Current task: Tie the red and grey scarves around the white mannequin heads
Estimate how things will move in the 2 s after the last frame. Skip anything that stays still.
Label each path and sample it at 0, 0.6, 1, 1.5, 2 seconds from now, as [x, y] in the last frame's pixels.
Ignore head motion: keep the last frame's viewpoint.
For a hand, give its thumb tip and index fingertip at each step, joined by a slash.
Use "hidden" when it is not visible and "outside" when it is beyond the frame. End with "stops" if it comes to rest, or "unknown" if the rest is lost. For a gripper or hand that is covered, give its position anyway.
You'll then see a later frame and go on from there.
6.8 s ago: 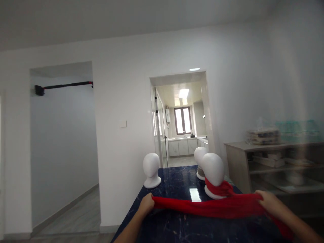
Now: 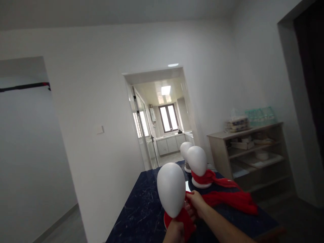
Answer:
red scarf: [188, 215] [195, 210] [202, 211] [186, 215] [184, 216]
left hand: [188, 211]/[190, 207] [183, 231]/[189, 206] [181, 222]/[188, 204] [182, 228]/[184, 207] [176, 224]/[180, 214]
right hand: [184, 195]/[189, 195] [189, 217]/[183, 212] [185, 222]/[182, 212] [195, 215]/[190, 202] [195, 211]/[190, 204]

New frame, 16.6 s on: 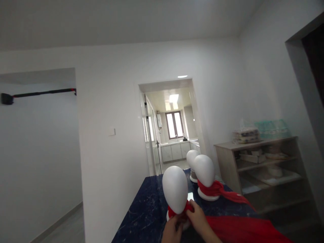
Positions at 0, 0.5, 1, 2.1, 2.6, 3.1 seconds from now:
red scarf: [187, 211] [185, 218] [186, 220] [190, 219] [187, 216] [186, 216]
left hand: [181, 227]/[186, 214] [183, 219]/[183, 224] [178, 232]/[183, 221] [184, 230]/[187, 223] [172, 217]/[173, 216] [162, 219]/[164, 211]
right hand: [189, 211]/[188, 209] outside/[181, 240] [186, 206]/[189, 201] [191, 184]/[191, 187] [197, 185]/[195, 186] [202, 184]/[198, 185]

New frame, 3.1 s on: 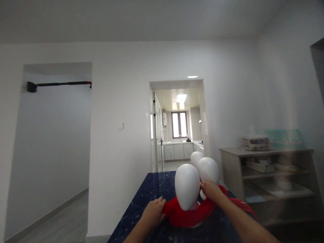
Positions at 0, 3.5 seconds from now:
red scarf: [187, 217] [168, 193]
white mannequin head: [187, 188] [190, 176]
left hand: [164, 216]/[166, 208] [192, 215]/[183, 192]
right hand: [205, 187]/[201, 187] [188, 201]/[193, 188]

